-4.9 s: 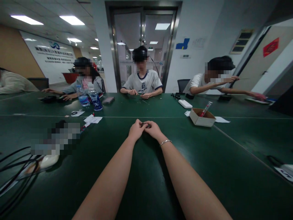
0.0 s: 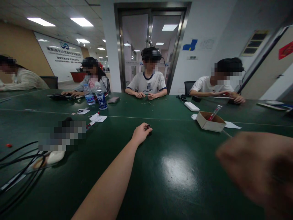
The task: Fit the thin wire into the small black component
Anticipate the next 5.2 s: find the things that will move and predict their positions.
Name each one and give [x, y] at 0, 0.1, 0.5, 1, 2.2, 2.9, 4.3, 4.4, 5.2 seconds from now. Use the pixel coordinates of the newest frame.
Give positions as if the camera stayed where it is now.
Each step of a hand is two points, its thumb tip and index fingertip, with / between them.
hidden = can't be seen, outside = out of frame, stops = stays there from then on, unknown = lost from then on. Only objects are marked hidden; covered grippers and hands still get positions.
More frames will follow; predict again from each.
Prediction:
left hand: [152, 129]/[150, 127] [152, 128]/[151, 126] [147, 121]/[147, 121] [148, 125]/[147, 122] [147, 122]/[146, 130] [145, 122]/[144, 132] [146, 122]/[145, 131] [145, 122]/[144, 132] [146, 122]/[146, 123]

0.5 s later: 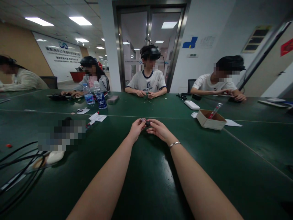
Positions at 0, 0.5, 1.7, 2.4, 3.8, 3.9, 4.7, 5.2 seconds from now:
left hand: [146, 120]/[146, 121] [148, 124]/[147, 121] [146, 121]/[145, 129] [144, 121]/[144, 131] [145, 121]/[144, 130] [145, 121]/[144, 131] [145, 121]/[145, 122] [146, 125]/[147, 123]
right hand: [149, 124]/[148, 121] [152, 125]/[152, 122] [152, 127]/[153, 122] [152, 129]/[153, 123] [152, 127]/[152, 124] stops

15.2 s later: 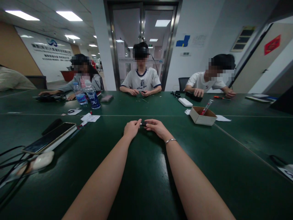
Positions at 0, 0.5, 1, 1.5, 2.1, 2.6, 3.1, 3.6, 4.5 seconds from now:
left hand: [142, 119]/[140, 128] [143, 122]/[143, 119] [141, 120]/[143, 121] [142, 121]/[142, 119] [143, 123]/[143, 121] [141, 119]/[139, 130] [141, 121]/[140, 118] [140, 119]/[142, 121] [142, 120]/[141, 125]

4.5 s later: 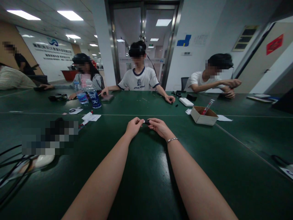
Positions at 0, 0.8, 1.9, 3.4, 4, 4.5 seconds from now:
left hand: [143, 119]/[142, 124] [145, 120]/[143, 123] [143, 120]/[143, 125] [143, 121]/[144, 119] stops

